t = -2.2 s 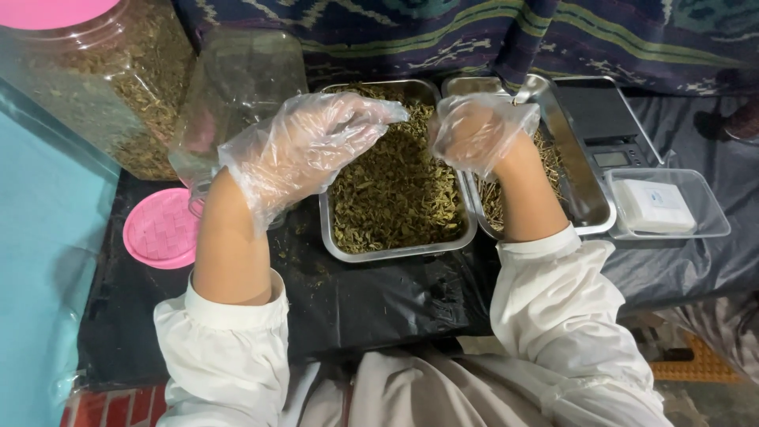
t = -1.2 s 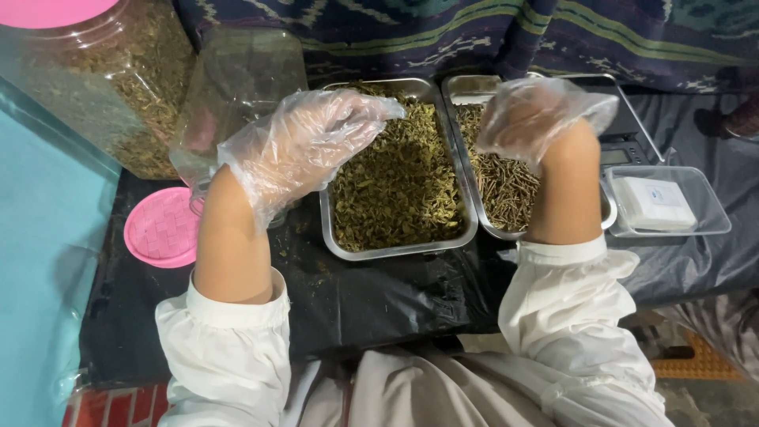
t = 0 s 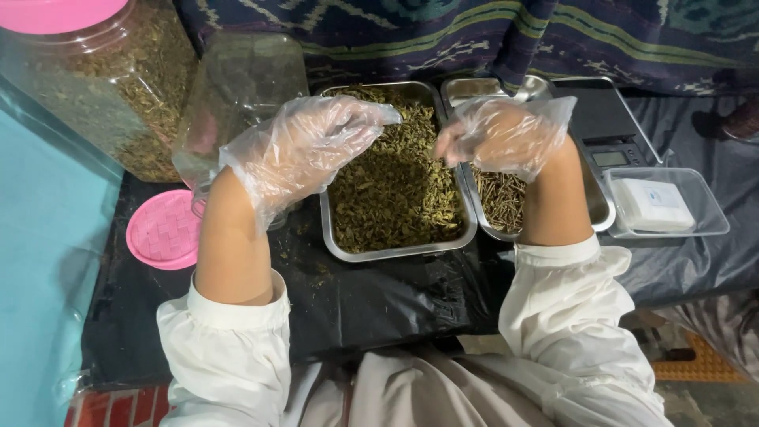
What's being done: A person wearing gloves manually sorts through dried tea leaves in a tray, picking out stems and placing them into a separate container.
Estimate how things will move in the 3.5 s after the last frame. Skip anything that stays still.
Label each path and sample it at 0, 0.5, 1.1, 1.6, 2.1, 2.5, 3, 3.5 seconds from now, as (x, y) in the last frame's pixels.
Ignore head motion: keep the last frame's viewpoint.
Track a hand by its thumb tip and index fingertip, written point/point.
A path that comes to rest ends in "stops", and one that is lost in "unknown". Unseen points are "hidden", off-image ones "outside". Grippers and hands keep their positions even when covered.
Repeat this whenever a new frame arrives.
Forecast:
right hand: (509, 146)/(460, 137) (496, 87)/(497, 110) (437, 163)/(397, 165) (419, 178)/(428, 177) (420, 167)/(424, 162) (426, 157)/(419, 161) (449, 152)/(432, 143) (500, 131)/(502, 122)

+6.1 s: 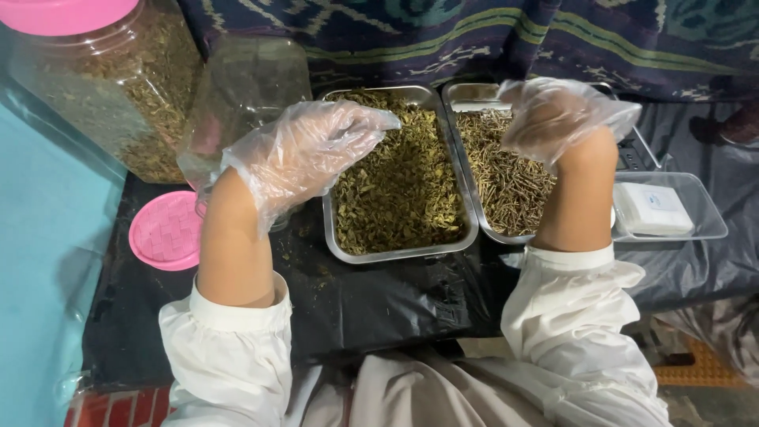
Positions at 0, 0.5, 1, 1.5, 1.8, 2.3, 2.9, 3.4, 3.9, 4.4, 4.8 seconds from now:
right hand: (520, 110)/(510, 83) (466, 132)/(452, 135) (457, 160)/(442, 151) (501, 167)/(460, 159) (532, 167)/(471, 131) (490, 126)/(480, 124) (537, 109)/(436, 132) (433, 138)/(434, 146) (484, 158)/(451, 113) (528, 127)/(537, 136) (514, 136)/(474, 100)

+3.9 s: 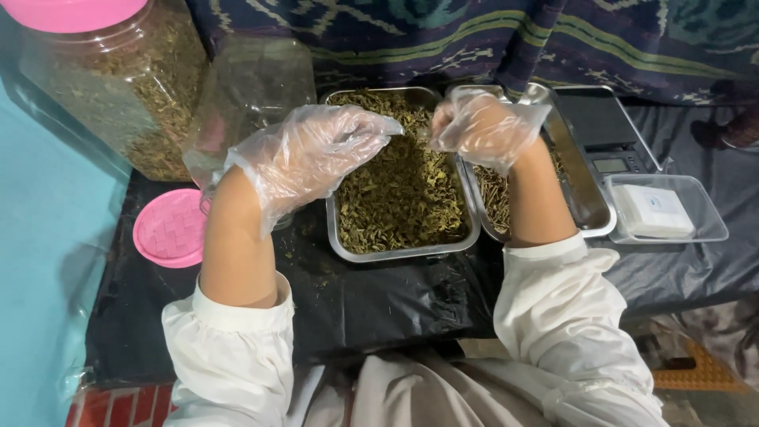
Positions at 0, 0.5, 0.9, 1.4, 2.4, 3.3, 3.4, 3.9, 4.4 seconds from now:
right hand: (486, 158)/(453, 113) (529, 128)/(538, 137) (516, 136)/(477, 100) (456, 141)/(434, 142) (540, 122)/(506, 124) (431, 175)/(447, 183) (439, 177)/(455, 182) (410, 131)/(424, 130) (394, 203)/(399, 154)

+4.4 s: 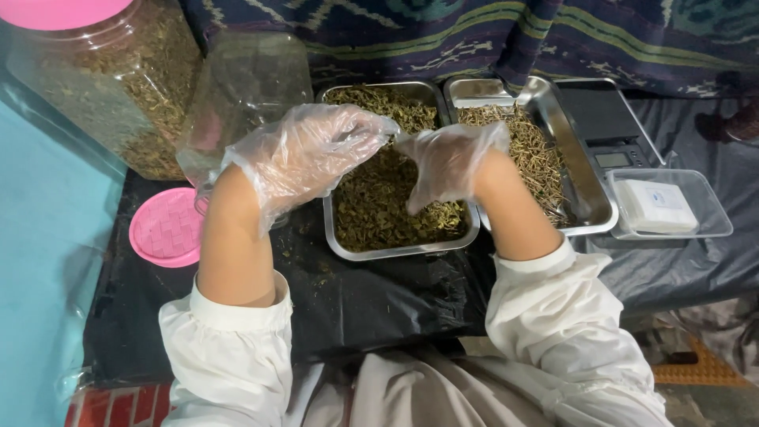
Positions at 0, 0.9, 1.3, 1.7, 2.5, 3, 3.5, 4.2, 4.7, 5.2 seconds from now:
right hand: (392, 201)/(398, 151) (402, 176)/(405, 167) (448, 140)/(359, 141) (396, 150)/(390, 162) (424, 174)/(400, 165) (458, 190)/(421, 171) (397, 188)/(404, 194) (556, 106)/(471, 112) (515, 116)/(517, 120) (401, 213)/(385, 157)

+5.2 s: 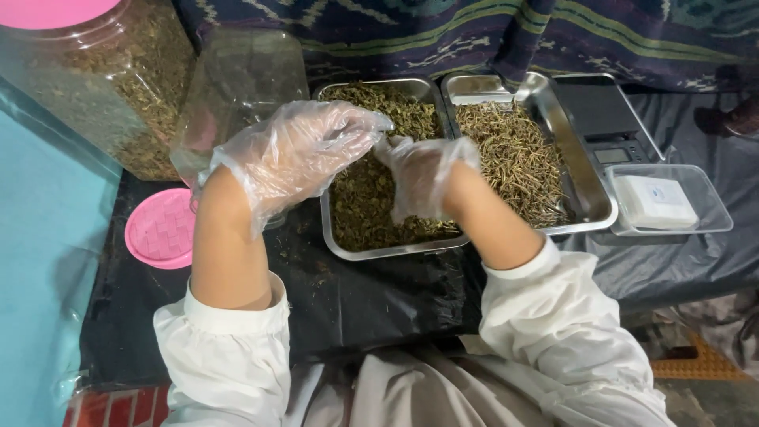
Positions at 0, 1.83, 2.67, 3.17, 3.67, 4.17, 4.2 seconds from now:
right hand: (398, 209)/(382, 153) (439, 149)/(420, 143) (492, 132)/(407, 145) (397, 139)/(387, 143) (418, 144)/(382, 132) (436, 137)/(404, 122) (433, 135)/(402, 127)

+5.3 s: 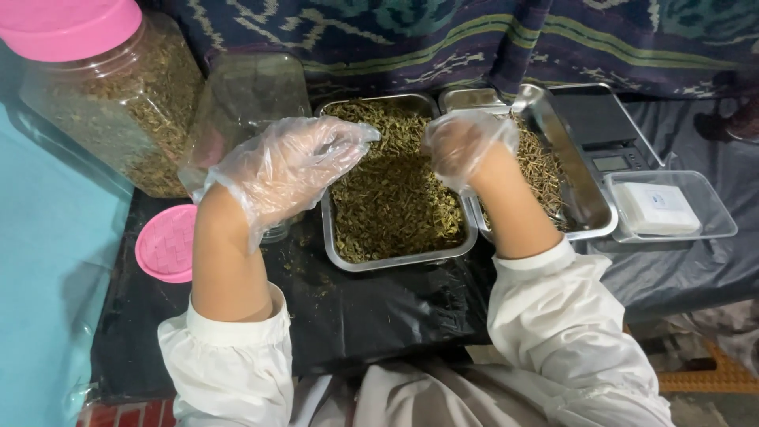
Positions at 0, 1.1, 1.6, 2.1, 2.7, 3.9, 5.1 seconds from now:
left hand: (356, 153)/(368, 137) (355, 152)/(368, 136) (356, 150)/(370, 136) (358, 151)/(372, 136) (360, 153)/(374, 139) (373, 148)/(377, 148) (359, 141)/(360, 138)
right hand: (448, 162)/(452, 166) (498, 103)/(511, 120) (462, 102)/(456, 120) (455, 170)/(418, 160) (411, 164)/(407, 164) (404, 214)/(380, 155) (380, 162)/(377, 140)

